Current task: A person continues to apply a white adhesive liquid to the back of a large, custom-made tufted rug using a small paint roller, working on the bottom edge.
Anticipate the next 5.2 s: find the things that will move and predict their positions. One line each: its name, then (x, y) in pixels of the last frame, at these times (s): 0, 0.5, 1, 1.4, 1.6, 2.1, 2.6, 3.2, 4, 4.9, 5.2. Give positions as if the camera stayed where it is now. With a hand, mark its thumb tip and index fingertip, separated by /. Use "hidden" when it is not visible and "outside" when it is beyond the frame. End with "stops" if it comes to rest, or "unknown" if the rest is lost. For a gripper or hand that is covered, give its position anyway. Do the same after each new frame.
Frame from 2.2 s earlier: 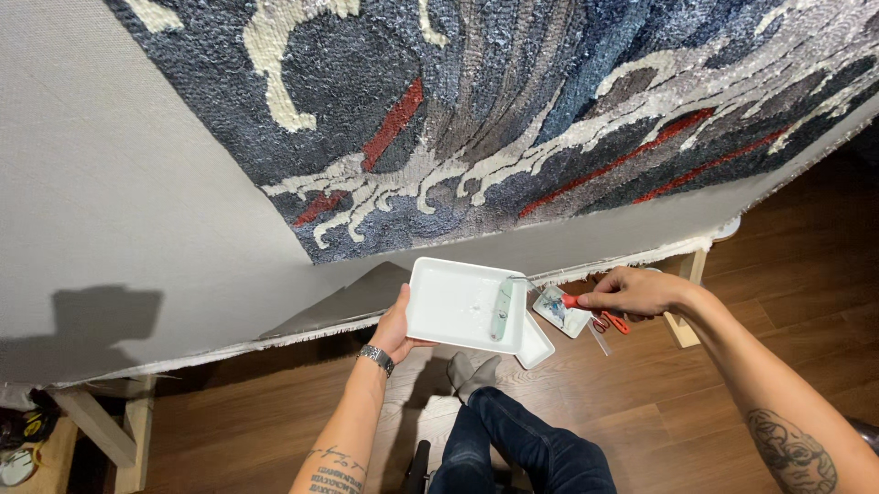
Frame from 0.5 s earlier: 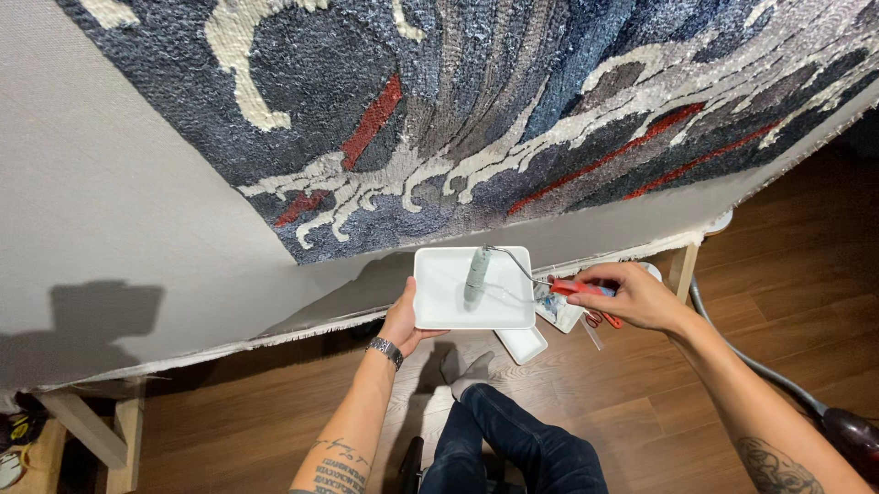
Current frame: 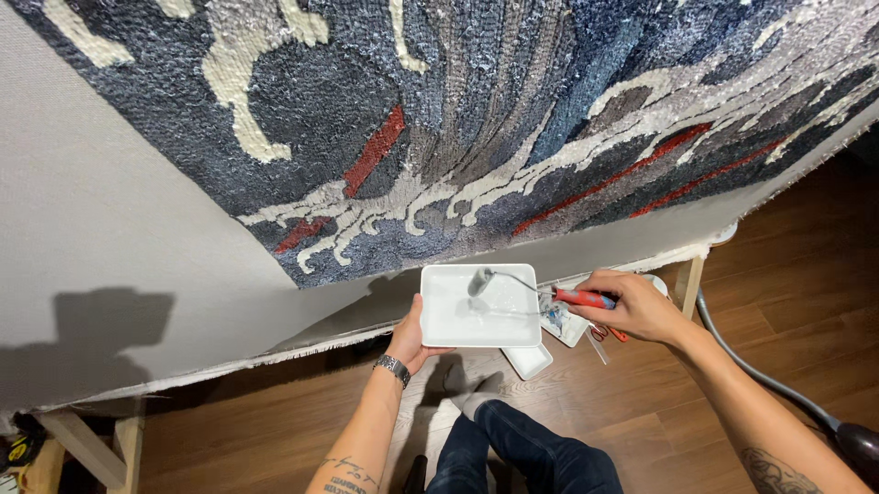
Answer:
white rectangular glue tray: (481, 306) (483, 313) (495, 313) (505, 305) (505, 306) (485, 314) (492, 307) (499, 310) (513, 310) (497, 299) (491, 303)
small paint roller with red handle: (533, 288) (549, 218) (584, 214) (538, 231) (582, 227) (511, 238) (564, 231) (581, 233) (548, 232) (586, 225) (501, 234)
left hand: (416, 295)/(435, 308) (424, 298)/(442, 312) (438, 301)/(459, 310) (450, 294)/(472, 304) (450, 296)/(472, 307) (429, 312)/(455, 319) (435, 303)/(457, 316) (444, 303)/(467, 308) (460, 298)/(483, 306) (442, 291)/(464, 299) (433, 300)/(455, 304)
right hand: (574, 313)/(573, 299) (586, 241)/(588, 232) (615, 238)/(614, 229) (570, 252)/(575, 259) (614, 251)/(615, 256) (539, 256)/(537, 256) (591, 257)/(592, 250) (605, 258)/(606, 266) (575, 255)/(573, 259) (615, 247)/(616, 250) (526, 253)/(530, 259)

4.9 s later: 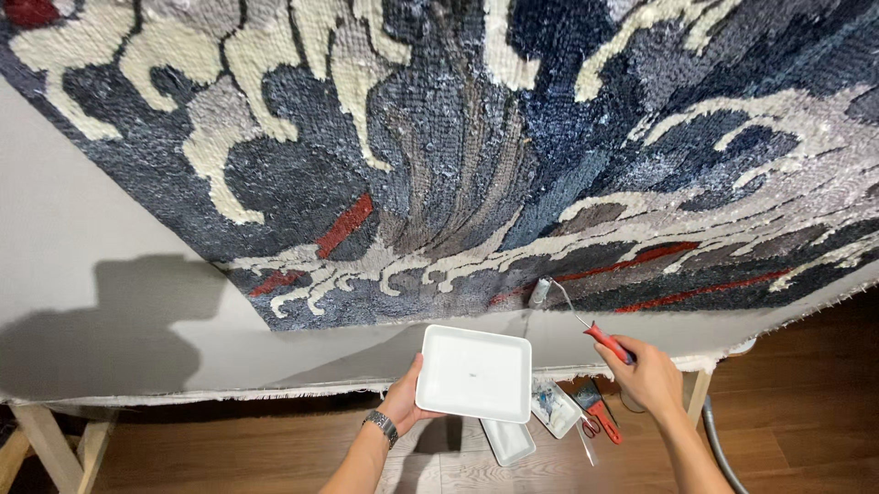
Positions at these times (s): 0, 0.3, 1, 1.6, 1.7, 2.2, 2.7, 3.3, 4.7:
white rectangular glue tray: (474, 373) (466, 376) (466, 368) (462, 387) (464, 390) (471, 390) (463, 395) (461, 375) (457, 342)
small paint roller with red handle: (575, 316) (486, 309) (556, 304) (546, 298) (522, 298) (516, 299) (528, 302) (519, 298) (470, 275)
left hand: (419, 354)/(442, 365) (407, 362)/(432, 369) (405, 362)/(427, 373) (401, 394)/(422, 405) (402, 395)/(423, 406) (407, 395)/(429, 404) (400, 401)/(423, 411) (405, 368)/(418, 373) (403, 346)/(419, 343)
right hand: (600, 346)/(602, 348) (507, 334)/(511, 340) (580, 333)/(585, 332) (571, 328)/(572, 324) (548, 326)/(550, 322) (540, 329)/(541, 329) (546, 337)/(548, 346) (539, 336)/(541, 315) (492, 305)/(486, 276)

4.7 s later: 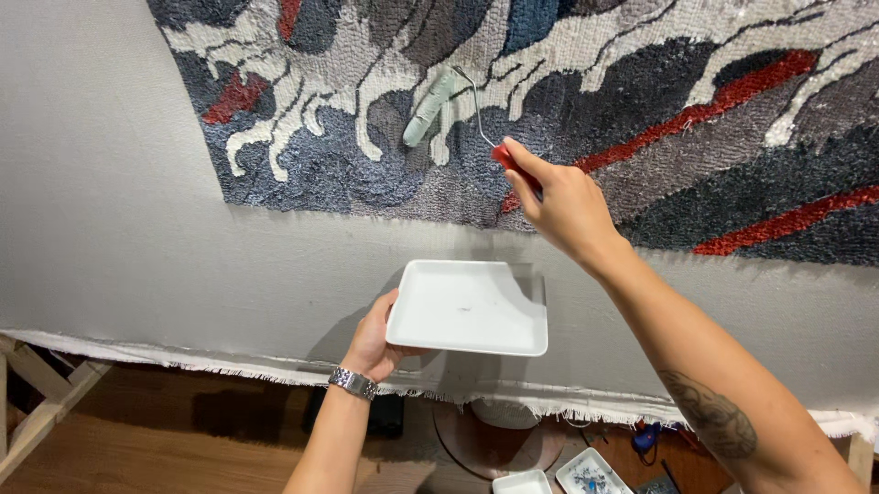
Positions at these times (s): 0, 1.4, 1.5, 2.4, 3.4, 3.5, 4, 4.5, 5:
white rectangular glue tray: (468, 307) (470, 312) (478, 317) (475, 331) (431, 347) (425, 345) (412, 345) (402, 345) (399, 344)
small paint roller with red handle: (481, 132) (619, 199) (647, 210) (590, 209) (533, 231) (527, 233) (519, 237) (511, 252) (505, 246)
left hand: (398, 293)/(421, 304) (405, 293)/(419, 304) (413, 294)/(431, 303) (408, 308)/(427, 322) (362, 324)/(384, 340) (358, 321)/(381, 337) (345, 324)/(366, 340) (333, 326)/(356, 342) (331, 326)/(352, 343)
right hand: (507, 179)/(502, 145) (663, 245)/(649, 206) (698, 256)/(684, 217) (634, 242)/(617, 211) (524, 280)/(518, 306) (513, 281)/(507, 308) (503, 282)/(500, 303) (497, 293)/(493, 314) (490, 287)/(485, 309)

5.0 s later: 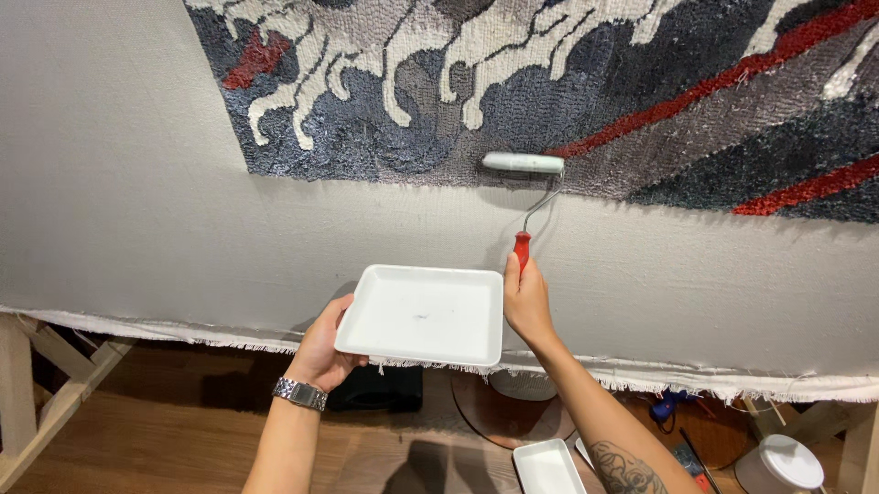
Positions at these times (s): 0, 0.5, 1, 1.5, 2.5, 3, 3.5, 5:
white rectangular glue tray: (423, 314) (416, 308) (414, 306) (409, 294) (401, 326) (465, 334) (502, 344) (563, 317)
small paint roller with red handle: (529, 213) (522, 206) (510, 213) (509, 144) (518, 218) (520, 295) (537, 306) (646, 264)
left hand: (355, 297)/(377, 314) (348, 290)/(367, 308) (346, 286)/(364, 306) (338, 293)/(358, 308) (330, 319)/(352, 326) (395, 314)/(418, 322) (429, 316)/(443, 327) (486, 292)/(499, 302)
right hand: (514, 255)/(508, 278) (505, 250)/(501, 271) (493, 254)/(488, 276) (496, 189)/(498, 216) (518, 265)/(514, 294) (578, 304)/(574, 313) (593, 310)/(618, 329) (694, 330)/(678, 311)

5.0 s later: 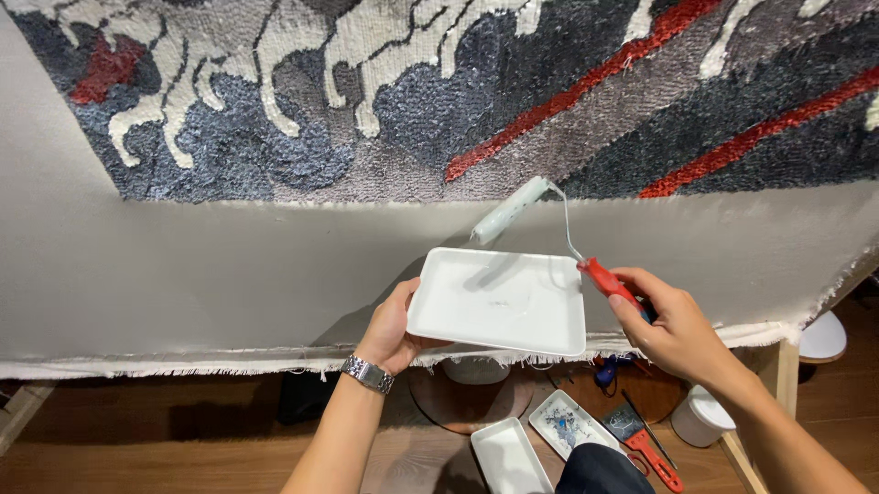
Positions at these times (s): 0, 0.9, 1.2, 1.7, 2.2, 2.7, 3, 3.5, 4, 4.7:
white rectangular glue tray: (499, 301) (537, 272) (541, 269) (552, 267) (551, 254) (555, 260) (565, 261) (561, 247) (552, 245) (542, 250)
small paint roller with red handle: (569, 242) (617, 106) (607, 69) (619, 58) (681, 121) (643, 129) (633, 127) (637, 154) (666, 173) (666, 162)
left hand: (422, 284)/(436, 292) (459, 252)/(482, 262) (463, 248)/(488, 258) (470, 241)/(492, 253) (475, 238)/(491, 236) (474, 242)/(491, 254) (488, 246)/(503, 260) (489, 243)/(499, 256) (487, 248)/(497, 258) (476, 247)/(486, 256)
right hand: (614, 301)/(601, 283) (641, 185)/(639, 151) (633, 146)/(634, 117) (652, 137)/(641, 109) (714, 194)/(697, 188) (665, 195)/(663, 180) (658, 191)/(658, 173) (682, 206)/(675, 183) (715, 218)/(706, 194) (731, 201)/(714, 183)

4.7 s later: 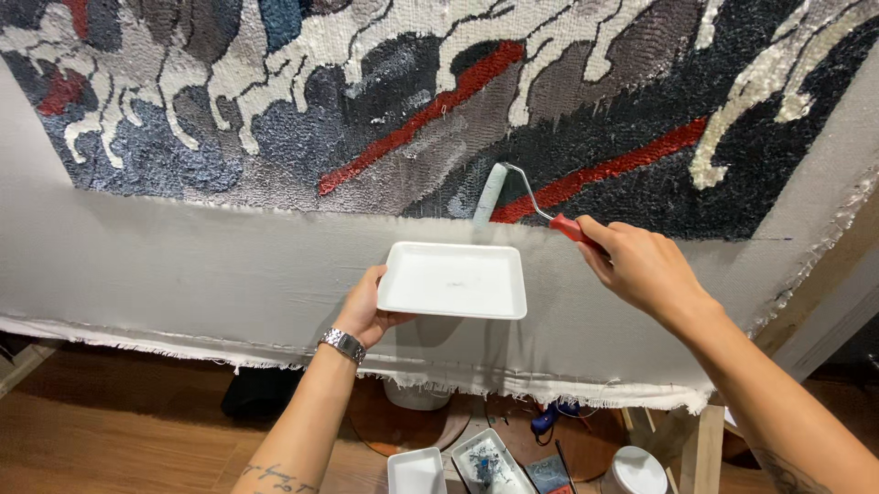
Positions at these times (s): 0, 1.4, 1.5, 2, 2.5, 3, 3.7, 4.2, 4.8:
white rectangular glue tray: (453, 280) (432, 311) (425, 314) (421, 317) (424, 303) (426, 293) (421, 286) (423, 286) (415, 289)
small paint roller with red handle: (536, 207) (508, 239) (497, 233) (487, 245) (464, 226) (450, 182) (406, 114) (398, 104) (472, 107)
left hand: (386, 268)/(402, 279) (372, 283)/(387, 296) (367, 287)/(381, 299) (356, 297)/(372, 310) (362, 283)/(378, 295) (365, 274)/(379, 288) (359, 267)/(374, 283) (360, 268)/(375, 282) (351, 268)/(367, 283)
right hand: (589, 249)/(583, 231) (523, 292)/(535, 273) (502, 285)/(513, 272) (484, 297)/(485, 315) (451, 279)/(459, 299) (443, 238)/(466, 251) (414, 170)/(445, 179) (408, 159)/(440, 166) (511, 144)/(549, 140)

